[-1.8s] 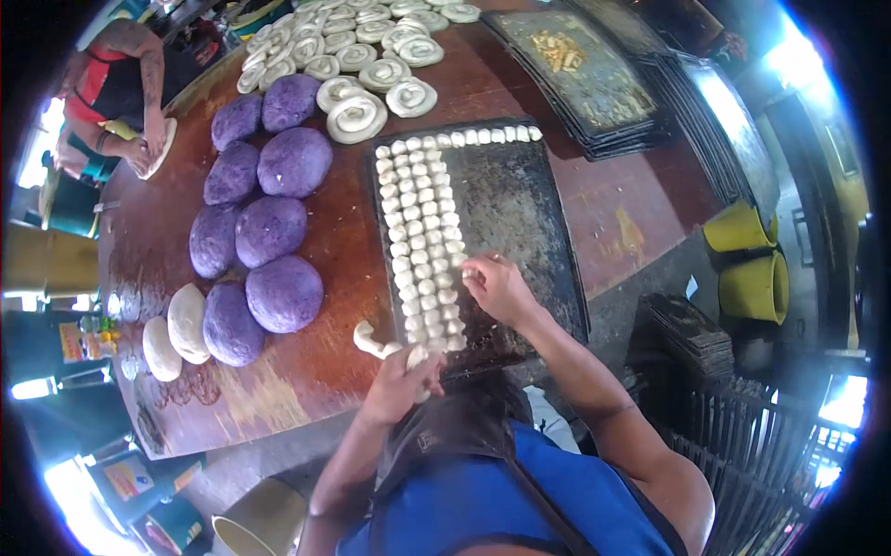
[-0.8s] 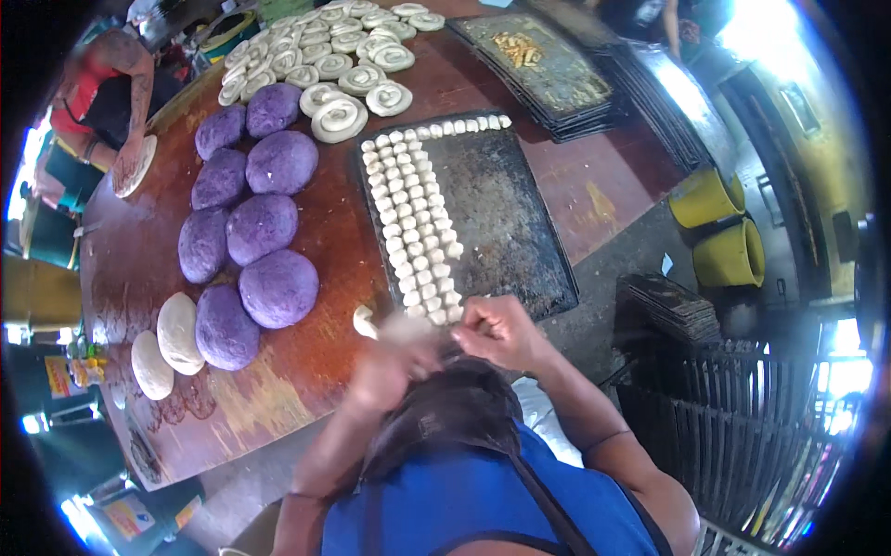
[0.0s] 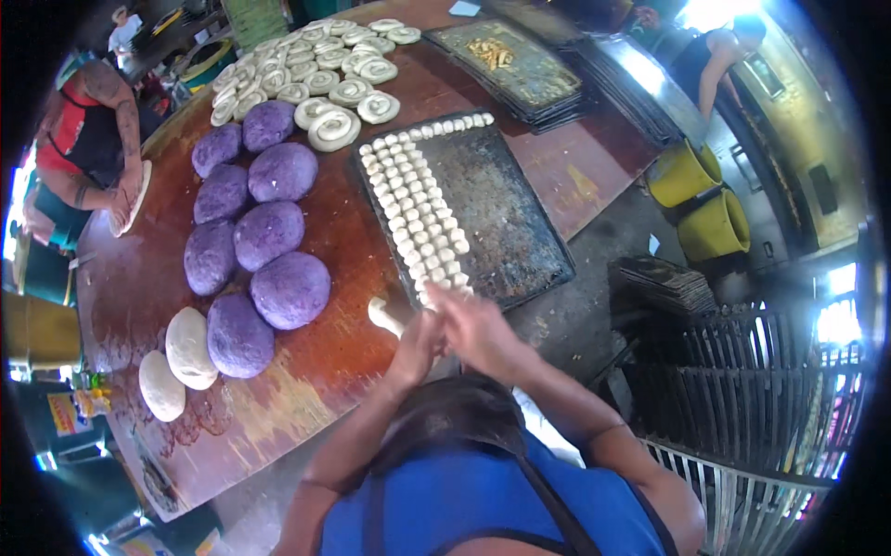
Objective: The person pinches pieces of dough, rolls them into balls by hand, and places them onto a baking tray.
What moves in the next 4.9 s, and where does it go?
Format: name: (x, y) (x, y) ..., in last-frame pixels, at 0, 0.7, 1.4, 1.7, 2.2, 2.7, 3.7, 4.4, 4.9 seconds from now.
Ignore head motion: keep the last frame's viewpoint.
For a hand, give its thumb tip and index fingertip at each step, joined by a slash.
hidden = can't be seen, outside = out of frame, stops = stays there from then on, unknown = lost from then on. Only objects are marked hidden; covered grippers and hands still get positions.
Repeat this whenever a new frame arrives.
white dough rope: (397, 325) (417, 315) (409, 323) (407, 308) (409, 316) (409, 329) (429, 297) (381, 269) (392, 267)
small white dough ball: hidden hidden hidden (509, 292) (471, 263) hidden hidden hidden hidden
left hand: (446, 327)/(449, 312) (436, 320)/(441, 314) (469, 331)/(478, 316) (394, 285)/(399, 285) (446, 318)/(443, 285) (472, 334)/(481, 323) (446, 291)/(458, 292) (372, 251)/(374, 244) (424, 257)/(434, 255)
right hand: (442, 321)/(435, 304) (465, 269)/(467, 257) (465, 311)/(458, 294) (478, 299)/(485, 302) (465, 316)/(471, 296) (452, 299)/(467, 300) (443, 300)/(431, 272) (418, 151)/(419, 140) (429, 253)/(419, 238)

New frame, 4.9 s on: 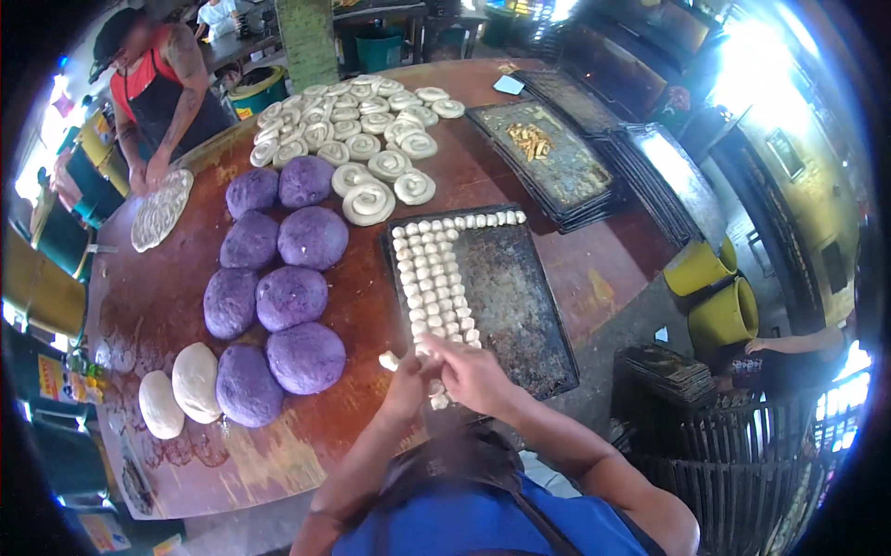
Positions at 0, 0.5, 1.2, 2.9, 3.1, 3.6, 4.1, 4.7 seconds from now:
white dough rope: (402, 361) (420, 345) (444, 352) (452, 377) (431, 371) (470, 372) (450, 364) (463, 374)
left hand: (434, 354)/(444, 351) (438, 346)/(443, 348) (455, 358)/(464, 346) (437, 349)/(440, 360) (407, 339)/(411, 332) (477, 359)/(484, 358) (443, 349)/(449, 357) (477, 366)/(483, 357)
right hand: (441, 356)/(433, 341) (452, 252)/(454, 249) (458, 362)/(453, 343) (457, 275)/(462, 275) (453, 276)/(457, 258) (471, 359)/(475, 337) (463, 282)/(467, 276) (476, 372)/(471, 347)

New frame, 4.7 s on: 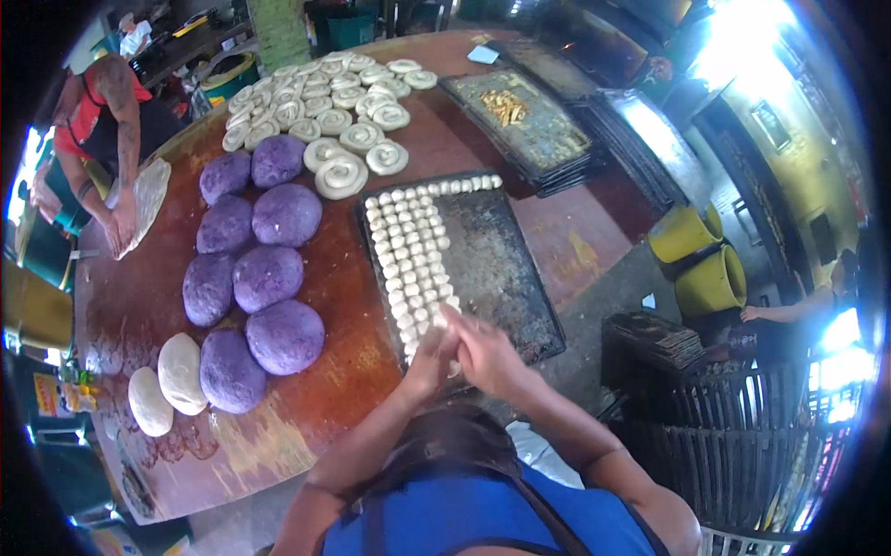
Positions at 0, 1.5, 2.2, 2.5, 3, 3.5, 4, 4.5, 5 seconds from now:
white dough rope: (447, 341) hidden (443, 346) (446, 342) (399, 321) (463, 381) (415, 355) (377, 333) (371, 368)
left hand: (461, 332)/(467, 323) (464, 351)/(473, 347) (437, 356)/(433, 321) (460, 351)/(472, 353) (415, 329)/(422, 336) (454, 373)/(448, 331) (461, 372)/(471, 352) (388, 331)/(401, 332) (375, 366)/(383, 364)
right hand: (459, 337)/(453, 312) (455, 326)/(465, 318) (454, 338)/(452, 307) (454, 360)/(455, 339) (464, 290)/(467, 286) (455, 376)/(454, 355) (451, 339)/(460, 338) (453, 292)/(458, 279) (472, 272)/(475, 254)

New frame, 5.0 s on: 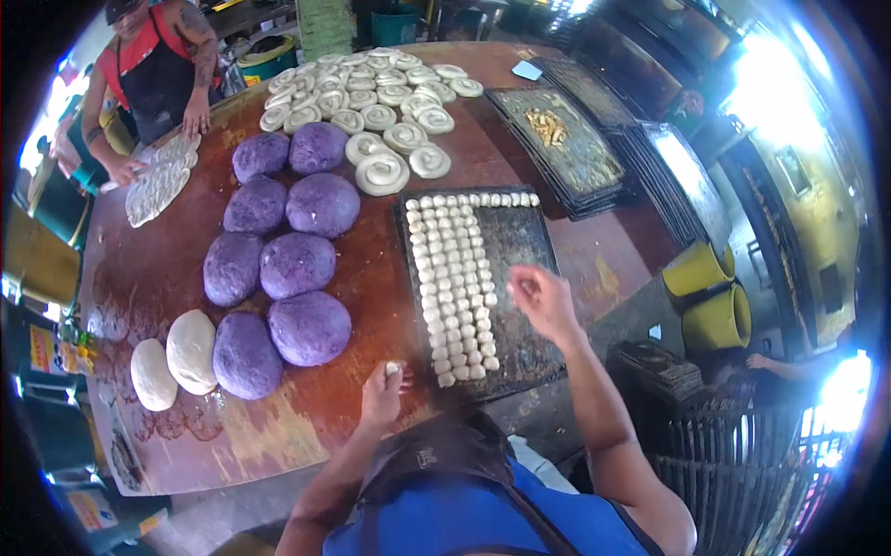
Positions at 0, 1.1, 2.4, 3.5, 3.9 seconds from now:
coiled white dough rope: (430, 161) (391, 363) (369, 391) (412, 390) (418, 383)
left hand: (398, 367)/(405, 366) (366, 374)/(363, 358) (431, 388)/(445, 376) (447, 420)/(456, 390) (448, 412)/(471, 404)
right hand: (507, 285)/(512, 268) (411, 366)/(390, 340) (435, 395)/(428, 371) (448, 436)/(446, 417) (460, 386)/(467, 379)

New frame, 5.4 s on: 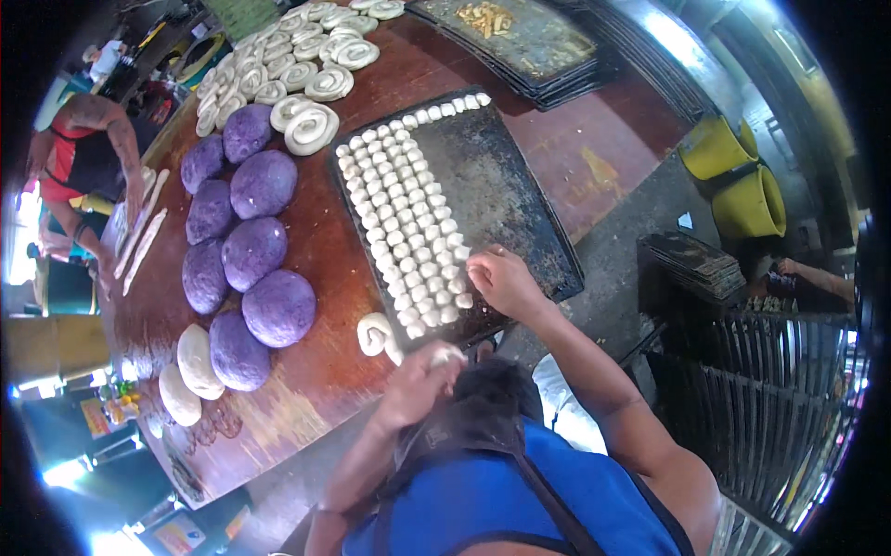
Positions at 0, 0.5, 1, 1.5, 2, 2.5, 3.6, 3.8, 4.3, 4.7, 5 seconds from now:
coiled white dough rope: (381, 338) (373, 348) (370, 338) (374, 340) (371, 339) (381, 333) (357, 328) (350, 301) (380, 267) (399, 274) (357, 294)
small white dough ball: (471, 267) (456, 285) hidden hidden hidden hidden hidden hidden hidden hidden hidden
left hand: (440, 353)/(450, 359) (442, 383)/(446, 354) (394, 333)/(407, 337) (427, 360)/(422, 324) (424, 340)/(431, 326) (414, 346)/(423, 337) (400, 303)/(415, 299) (312, 256)/(320, 263) (388, 282)/(359, 238) (411, 279)/(421, 282) (351, 259)/(362, 264)
right hand: (466, 275)/(474, 265) (432, 381)/(427, 357) (468, 325)/(480, 320) (450, 361)/(450, 330) (421, 342)/(415, 324) (434, 330)/(448, 325) (379, 273)/(390, 267) (407, 200)/(417, 206) (409, 243)/(399, 213) (396, 272)/(394, 250) (416, 204)/(428, 204)

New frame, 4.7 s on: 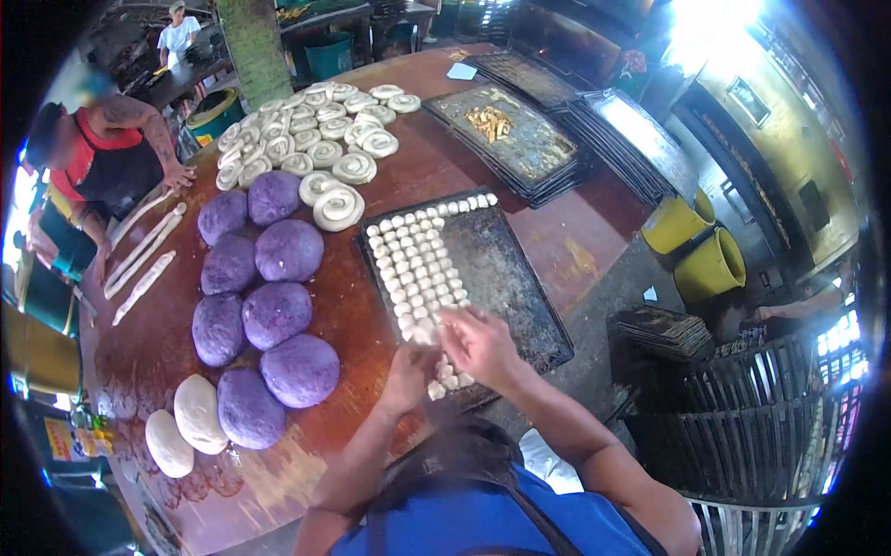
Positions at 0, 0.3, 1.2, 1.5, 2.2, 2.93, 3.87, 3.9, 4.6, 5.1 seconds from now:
coiled white dough rope: (429, 343) (396, 358) (435, 337) (391, 333) (415, 330) (400, 322) (464, 345) (469, 345) (441, 338) (498, 340)
left hand: (435, 350)/(442, 353) (390, 327)/(400, 333) (443, 340)/(455, 334) (390, 306)/(399, 314) (453, 350)/(451, 321) (404, 329)/(408, 316) (467, 348)/(476, 344) (471, 349)/(479, 342) (434, 338)/(426, 310) (501, 348)/(507, 344)
right hand: (432, 340)/(431, 321) (440, 286)/(448, 287) (443, 324)/(444, 313) (451, 285)/(457, 284) (454, 327)/(454, 316) (458, 317)/(456, 316) (462, 345)/(465, 333) (461, 338)/(465, 327) (457, 293)/(459, 269) (490, 335)/(494, 320)

